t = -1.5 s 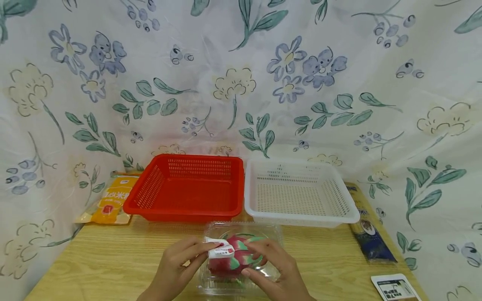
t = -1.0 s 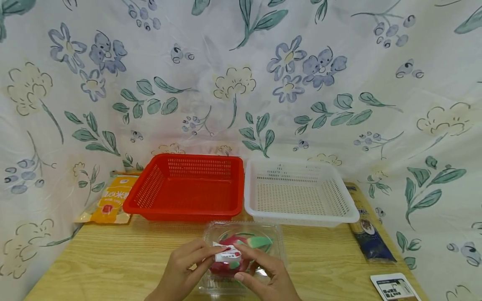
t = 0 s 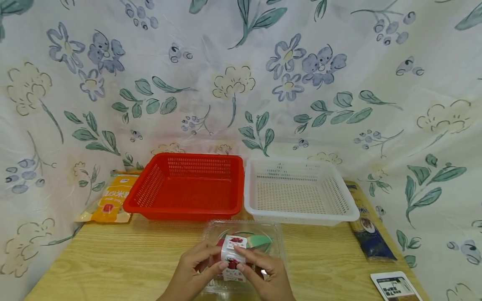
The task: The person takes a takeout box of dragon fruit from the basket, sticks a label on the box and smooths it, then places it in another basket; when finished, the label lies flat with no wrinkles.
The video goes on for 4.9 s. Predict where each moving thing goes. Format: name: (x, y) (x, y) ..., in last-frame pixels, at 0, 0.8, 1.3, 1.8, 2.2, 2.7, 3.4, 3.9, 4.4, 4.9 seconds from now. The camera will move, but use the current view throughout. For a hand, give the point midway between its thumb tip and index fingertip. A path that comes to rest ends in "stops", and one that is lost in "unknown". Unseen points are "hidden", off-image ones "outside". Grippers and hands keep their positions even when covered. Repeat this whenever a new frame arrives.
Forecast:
dragon fruit label sticker: (236, 243) (233, 241) (234, 244) (237, 244) (253, 221) (247, 232) (248, 239) stops
white label backing strip with spare sticker: (233, 257) (231, 261) (230, 267) (228, 271) (210, 267) (181, 257) (188, 262) (190, 265) (195, 275) (195, 275)
left hand: (221, 258) (224, 260) (224, 266) (223, 272) (201, 265) (175, 250) (180, 256) (175, 257) (180, 235) (227, 235)
right hand: (233, 256) (232, 253) (226, 255) (236, 248) (249, 227) (244, 235) (242, 245) (242, 241) (242, 237) (241, 242)

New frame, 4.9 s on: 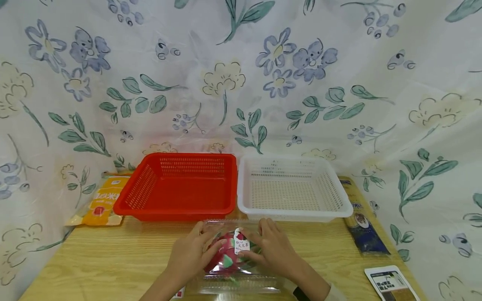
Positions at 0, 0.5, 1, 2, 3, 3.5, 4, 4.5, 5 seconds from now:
left hand: (220, 235) (235, 241) (233, 242) (200, 246) (199, 252) (203, 257) stops
right hand: (233, 242) (240, 241) (239, 241) (273, 256) (267, 262) (263, 259) (262, 260) (264, 261) (265, 265)

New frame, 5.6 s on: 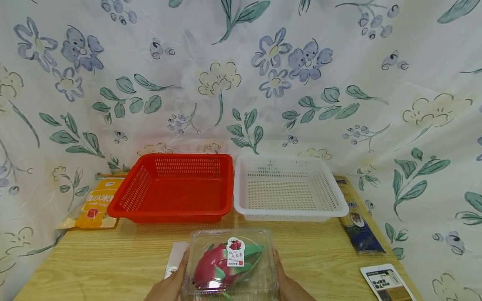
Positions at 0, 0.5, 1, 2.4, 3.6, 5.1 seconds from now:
clear plastic takeout box with dragon fruit: (230, 266) (228, 265) (228, 263) (235, 251) (244, 235) (254, 217)
dragon fruit label sticker: (236, 252) (234, 252) (234, 250) (240, 236) (250, 221) (258, 202)
left hand: (191, 270) (189, 270) (188, 269) (198, 254) (209, 237) (219, 217)
right hand: (266, 275) (264, 273) (264, 271) (265, 255) (275, 239) (281, 221)

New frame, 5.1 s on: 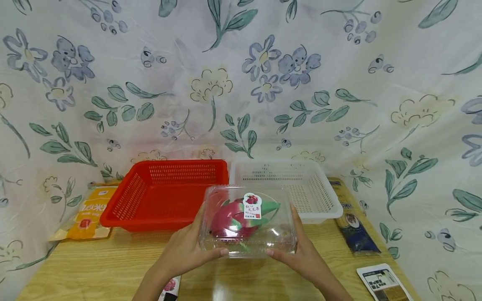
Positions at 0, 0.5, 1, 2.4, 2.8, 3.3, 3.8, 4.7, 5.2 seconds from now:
clear plastic takeout box with dragon fruit: (248, 221) (250, 212) (252, 204) (255, 199) (255, 199) (258, 194) (260, 190) (264, 185) (264, 182)
dragon fruit label sticker: (252, 206) (255, 199) (256, 192) (259, 187) (258, 186) (261, 182) (264, 178) (266, 172) (267, 170)
left hand: (213, 222) (217, 213) (218, 206) (222, 201) (223, 200) (225, 195) (228, 191) (233, 185) (234, 184)
right hand: (275, 224) (275, 217) (276, 209) (279, 204) (278, 203) (280, 199) (283, 194) (285, 185) (285, 182)

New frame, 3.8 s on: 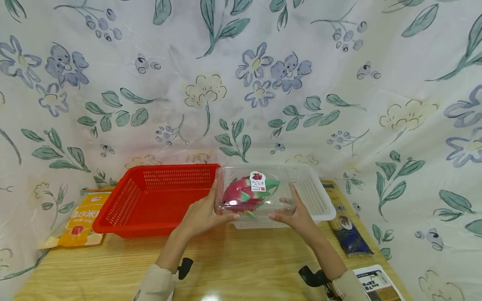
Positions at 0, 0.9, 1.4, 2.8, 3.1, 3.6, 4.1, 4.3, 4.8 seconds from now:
clear plastic takeout box with dragon fruit: (255, 193) (258, 188) (259, 185) (265, 181) (265, 180) (263, 182) stops
dragon fruit label sticker: (258, 181) (260, 175) (261, 173) (270, 170) (269, 169) (266, 171) stops
left hand: (223, 194) (227, 188) (229, 187) (234, 206) (234, 208) stops
right hand: (277, 197) (279, 188) (279, 185) (288, 183) (287, 182) stops

